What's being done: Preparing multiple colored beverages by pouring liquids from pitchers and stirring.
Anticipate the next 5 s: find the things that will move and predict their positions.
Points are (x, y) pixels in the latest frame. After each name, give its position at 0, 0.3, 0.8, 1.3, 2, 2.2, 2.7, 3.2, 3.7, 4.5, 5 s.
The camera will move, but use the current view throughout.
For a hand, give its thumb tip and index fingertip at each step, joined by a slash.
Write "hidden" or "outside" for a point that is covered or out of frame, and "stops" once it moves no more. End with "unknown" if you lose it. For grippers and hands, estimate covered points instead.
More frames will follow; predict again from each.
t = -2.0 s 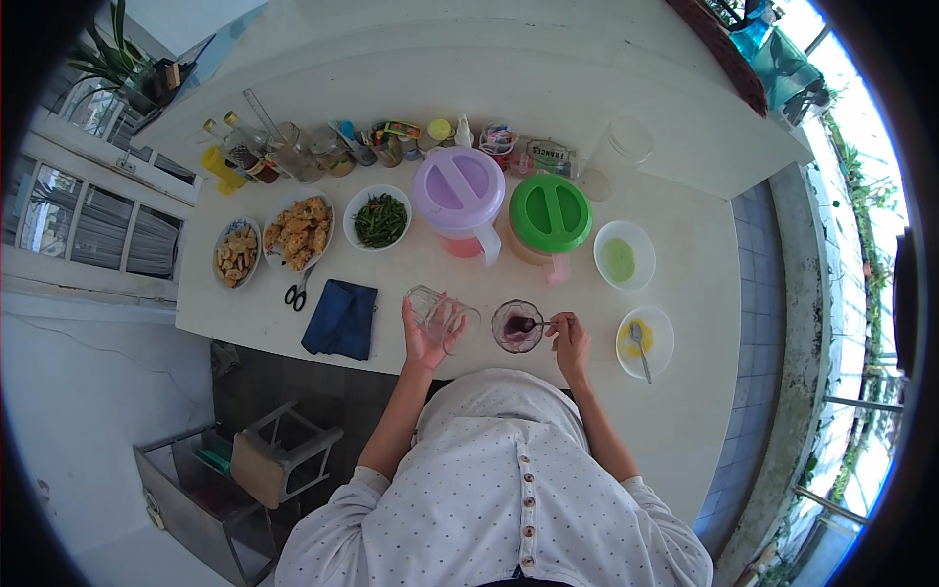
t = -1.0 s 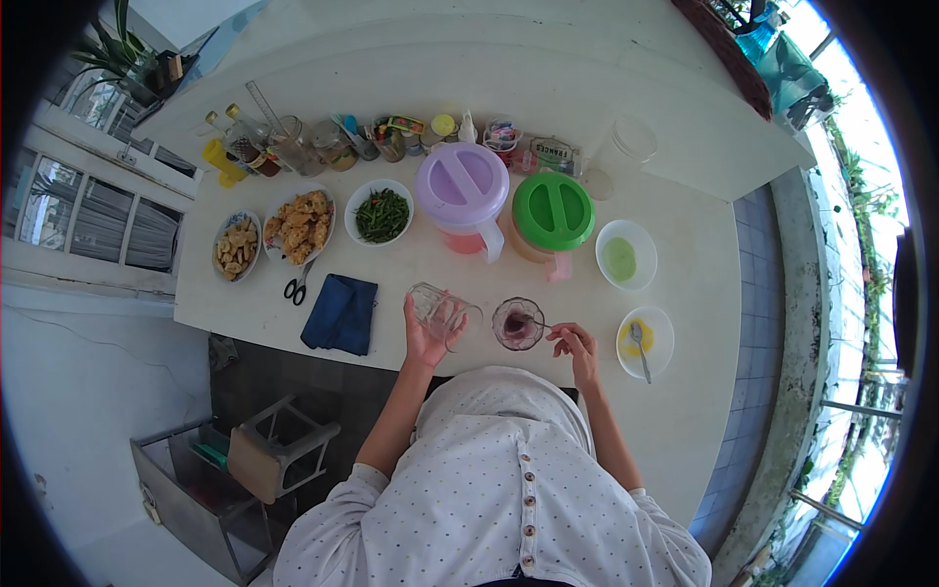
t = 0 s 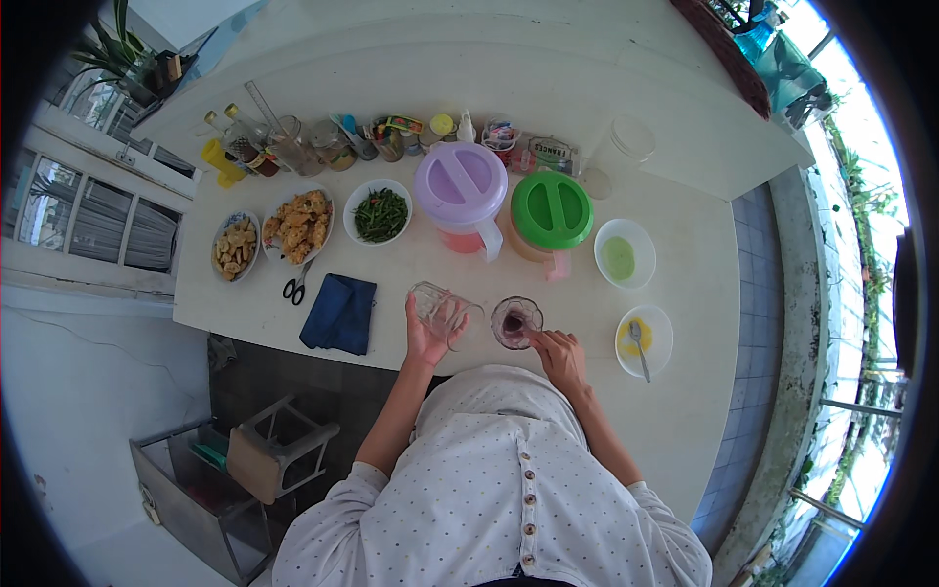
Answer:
metal spoon: (534, 333) (533, 333) (546, 322) (513, 329) (520, 323) (522, 326) (516, 329) (516, 328) (510, 329) (536, 321) (525, 321)
left hand: (408, 294)/(446, 291) (405, 296)/(444, 293) (411, 293)/(443, 292) (418, 285)/(454, 279) (422, 288)/(454, 283) (424, 288)/(456, 285) (429, 288)/(453, 287) (428, 288)/(450, 293) (431, 290)/(446, 292) (430, 290)/(446, 296) (438, 289)/(453, 303)
right hand: (536, 343)/(532, 336) (534, 341)/(532, 335) (584, 319)/(560, 323) (549, 323)/(528, 330) (549, 322)/(531, 327) (552, 320)/(536, 328) (542, 322)/(527, 330) (534, 340)/(527, 339) (542, 322)/(526, 330) (565, 315)/(550, 324) (551, 320)/(540, 327)

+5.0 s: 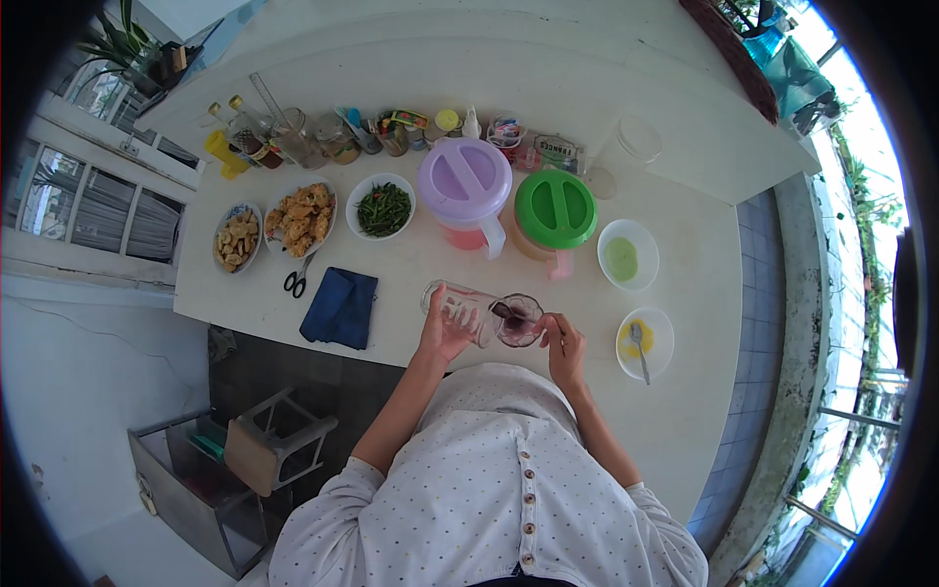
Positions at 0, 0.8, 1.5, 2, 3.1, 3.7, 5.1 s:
metal spoon: (525, 320) (543, 323) (521, 327) (524, 325) (529, 317) (514, 328) (545, 317)
left hand: (439, 286)/(454, 300) (430, 292)/(442, 309) (439, 289)/(455, 297) (432, 284)/(452, 280) (429, 280)/(460, 284) (427, 283)/(454, 290) (420, 291)/(449, 313)
right hand: (551, 320)/(541, 326) (572, 320)/(558, 326) (553, 319)/(539, 328) (556, 319)/(542, 331) (553, 325)/(542, 329) (543, 330)/(531, 336) (573, 311)/(558, 318)

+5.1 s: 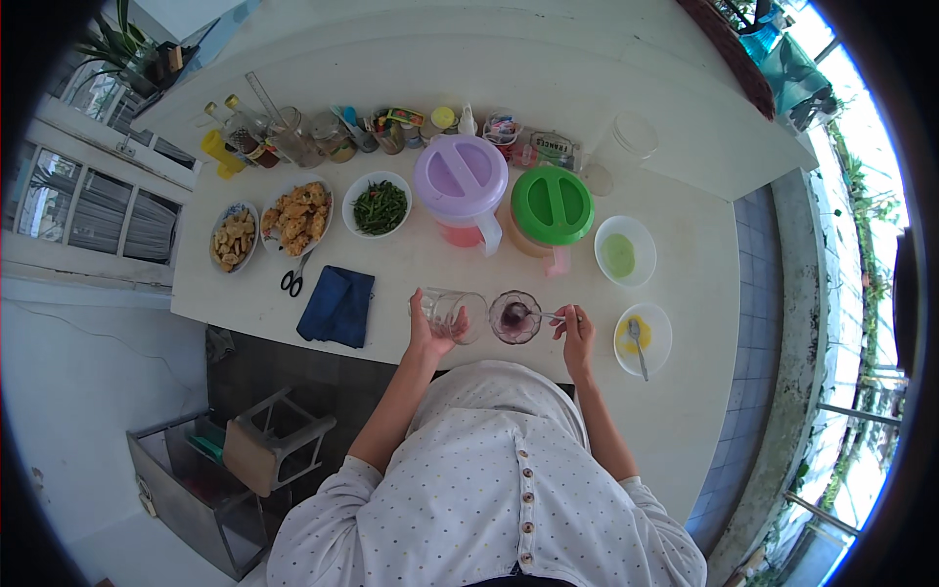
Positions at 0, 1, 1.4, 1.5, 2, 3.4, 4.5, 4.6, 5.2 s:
metal spoon: (543, 314) (519, 324) (515, 323) (518, 320) (507, 327) (514, 317) stops
left hand: (417, 288)/(447, 311) (432, 279)/(451, 289) (431, 278)/(448, 289) (431, 279)/(447, 291) (429, 278)/(439, 293) (420, 281)/(446, 297) (416, 280)/(440, 286) (414, 279)/(436, 290) (412, 283)/(444, 289)
right hand: (571, 307)/(556, 315) (553, 315)/(540, 328) (546, 316)/(533, 329) (544, 319)/(534, 329) (533, 323)/(524, 330) (541, 320)/(530, 326) (552, 315)/(539, 322) (547, 315)/(533, 324) (540, 325)/(535, 328)

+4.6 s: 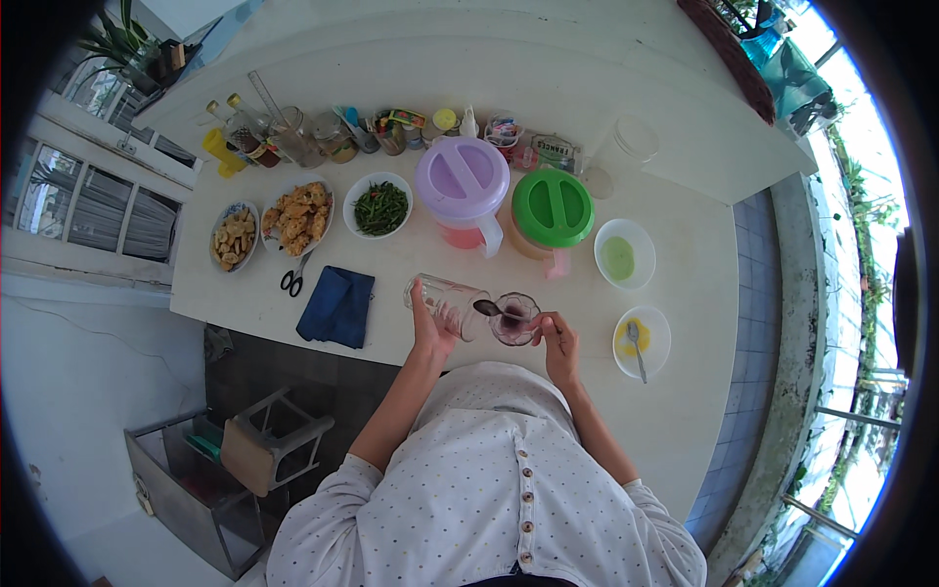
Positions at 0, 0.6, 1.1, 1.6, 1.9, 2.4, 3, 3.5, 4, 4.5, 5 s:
metal spoon: (512, 316) (516, 315) (515, 314) (539, 321) (538, 318) (518, 320) (510, 325) (514, 321) (513, 315) (506, 325) (507, 325)
left hand: (414, 280)/(435, 292) (412, 285)/(444, 291) (407, 289)/(445, 296) (402, 289)/(442, 302) (411, 286)/(445, 296) (423, 284)/(442, 296) (423, 285)/(453, 290) stops
right hand: (546, 317)/(532, 325) (540, 327)/(534, 330) (554, 310)/(538, 316) (561, 317)/(550, 324) (573, 313)/(557, 322) (541, 318)/(531, 327) (535, 322)/(526, 330) (536, 320)/(526, 329) (538, 321)/(529, 327) (539, 318)/(527, 329) (531, 321)/(523, 329)

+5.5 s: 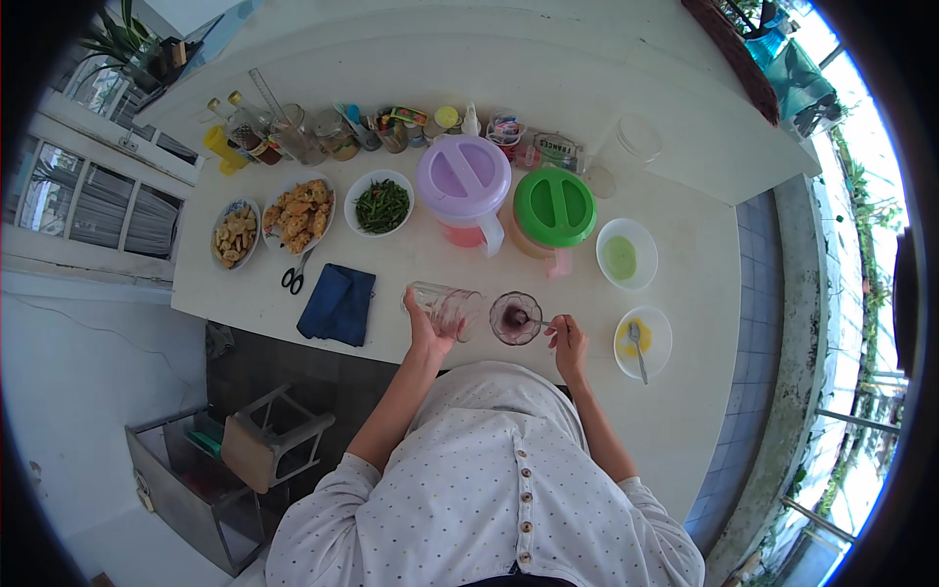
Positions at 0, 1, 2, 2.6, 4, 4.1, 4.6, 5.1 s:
metal spoon: (540, 321) (518, 319) (505, 322) (510, 318) (502, 331) (502, 331) (512, 313) (518, 309)
left hand: (405, 286)/(440, 293) (426, 281)/(463, 287) (411, 282)/(452, 287) (425, 280)/(455, 286) (425, 282)/(461, 289) (428, 282)/(462, 290) (422, 285)/(454, 298) (419, 287)/(457, 305)
right hand: (562, 317)/(552, 326) (540, 321)/(532, 329) (527, 331)/(525, 333) (531, 324)/(528, 328) (527, 326)/(519, 335) (525, 327)/(517, 336) (534, 328)/(531, 328) (546, 319)/(539, 326)

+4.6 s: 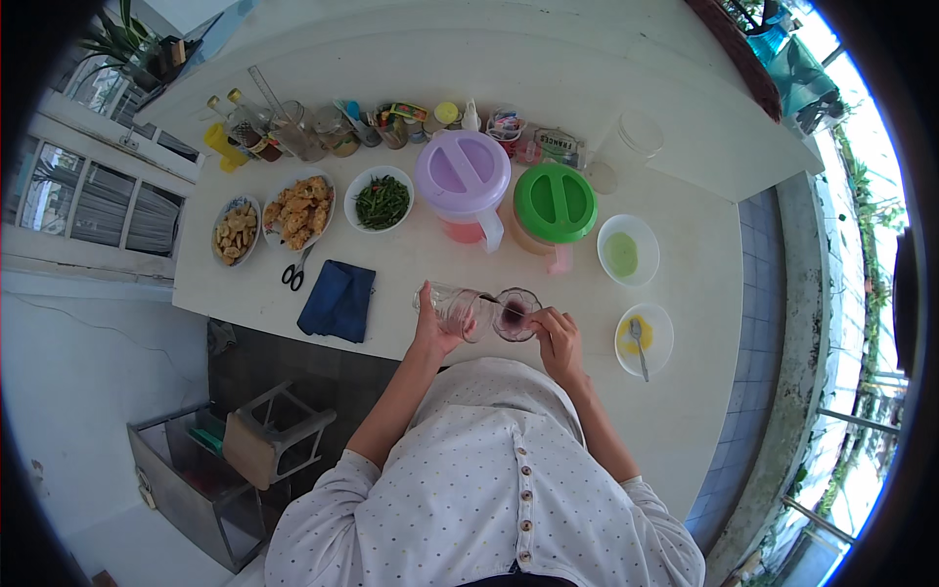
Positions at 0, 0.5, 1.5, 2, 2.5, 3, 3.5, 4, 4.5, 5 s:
clear drinking glass: (453, 310) (453, 307) (435, 291) (437, 290) (441, 290) (442, 296) (444, 293) (433, 299) (437, 296) (447, 299)
metal spoon: (512, 310) (518, 305) (508, 314) (509, 319) (516, 341) (517, 322) (504, 320) (509, 333) (505, 316) (503, 323)
left hand: (422, 281)/(454, 294) (420, 283)/(458, 301) (397, 277)/(414, 264) (397, 278)/(421, 264) (410, 274)/(419, 271) (415, 276)/(423, 280) (414, 275)/(425, 275) (401, 279)/(425, 285) (403, 274)/(429, 275) (406, 276)/(454, 276)
right hand: (534, 324)/(532, 325) (547, 316)/(539, 322) (544, 335)/(530, 322) (542, 339)/(545, 335) (551, 343)/(548, 341) (534, 334)/(533, 320) (522, 331)/(519, 321) (536, 332)/(530, 326) (529, 326)/(526, 324) (519, 323)/(515, 341)

